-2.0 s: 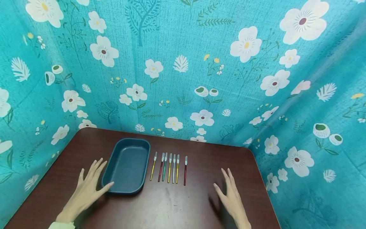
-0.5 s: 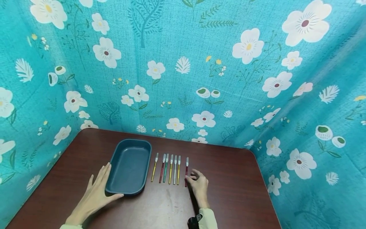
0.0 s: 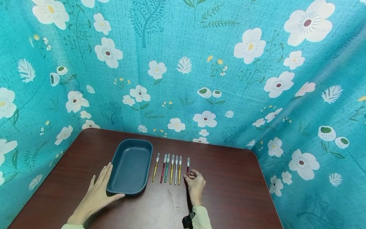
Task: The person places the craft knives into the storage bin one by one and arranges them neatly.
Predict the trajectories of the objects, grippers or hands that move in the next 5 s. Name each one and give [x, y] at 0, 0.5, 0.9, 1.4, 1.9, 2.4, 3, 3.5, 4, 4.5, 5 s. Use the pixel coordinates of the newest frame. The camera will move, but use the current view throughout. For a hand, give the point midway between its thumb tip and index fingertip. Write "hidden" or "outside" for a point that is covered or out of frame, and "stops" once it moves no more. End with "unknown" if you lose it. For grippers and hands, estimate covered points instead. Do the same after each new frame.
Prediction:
red craft knife: [188, 172] [188, 172] [185, 171] [170, 168] [146, 167] [130, 170] [121, 172] [119, 173] [124, 175] stops
right hand: [191, 174] [191, 175] [188, 173] [173, 171] [149, 169] [132, 170] [124, 175] [122, 176] [126, 174] [135, 170] [156, 164]

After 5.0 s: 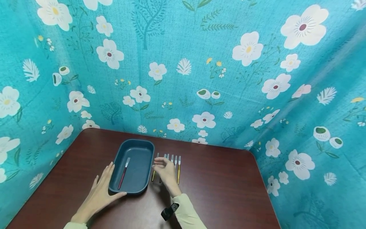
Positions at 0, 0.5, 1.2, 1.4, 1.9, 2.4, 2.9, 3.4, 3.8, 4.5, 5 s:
gold craft knife: [179, 170] [179, 170] [179, 170] [179, 170] [179, 170] [179, 170] [179, 170] [181, 171] [181, 170] [175, 167] [170, 165]
right hand: [156, 164] [167, 167] [177, 170] [179, 170] [182, 172] [182, 173] [182, 172] [183, 172] [183, 171] [178, 167] [173, 166]

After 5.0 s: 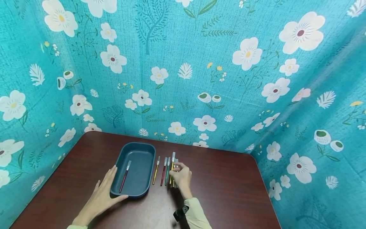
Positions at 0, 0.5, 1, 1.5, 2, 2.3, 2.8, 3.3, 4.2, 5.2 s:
gold craft knife: [172, 168] [162, 168] [150, 169] [141, 168] [133, 171] [131, 174] [128, 176] stops
right hand: [175, 169] [166, 169] [154, 169] [143, 168] [135, 171] [133, 175] [130, 177] [128, 178] [130, 173] [145, 171]

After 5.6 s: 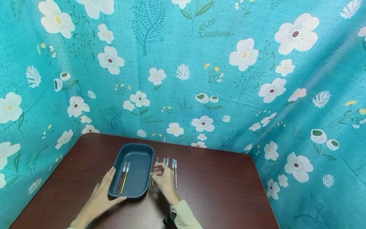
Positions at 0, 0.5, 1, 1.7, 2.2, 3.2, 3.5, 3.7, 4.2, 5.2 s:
silver craft knife: [176, 174] [176, 174] [176, 174] [176, 174] [176, 174] [177, 174] [178, 174] [177, 173] [169, 171] [151, 169]
right hand: [155, 171] [164, 173] [172, 174] [178, 176] [179, 176] [179, 176] [180, 176] [179, 175] [172, 173] [154, 171]

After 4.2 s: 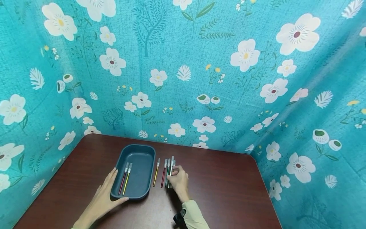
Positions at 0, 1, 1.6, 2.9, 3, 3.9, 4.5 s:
silver craft knife: [170, 172] [153, 170] [144, 171] [130, 178] stops
right hand: [174, 173] [156, 172] [146, 170] [132, 180] unknown

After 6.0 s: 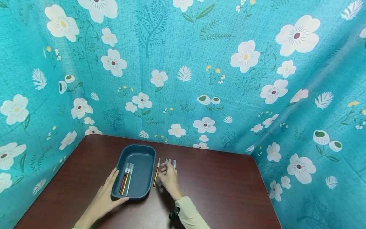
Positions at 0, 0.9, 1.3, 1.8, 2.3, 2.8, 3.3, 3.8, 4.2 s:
gold craft knife: [174, 174] [174, 174] [174, 174] [174, 174] [175, 174] [175, 174] [173, 172] [167, 170] [161, 169]
right hand: [163, 171] [174, 173] [176, 174] [178, 175] [178, 176] [178, 176] [175, 174] [169, 171] [163, 170]

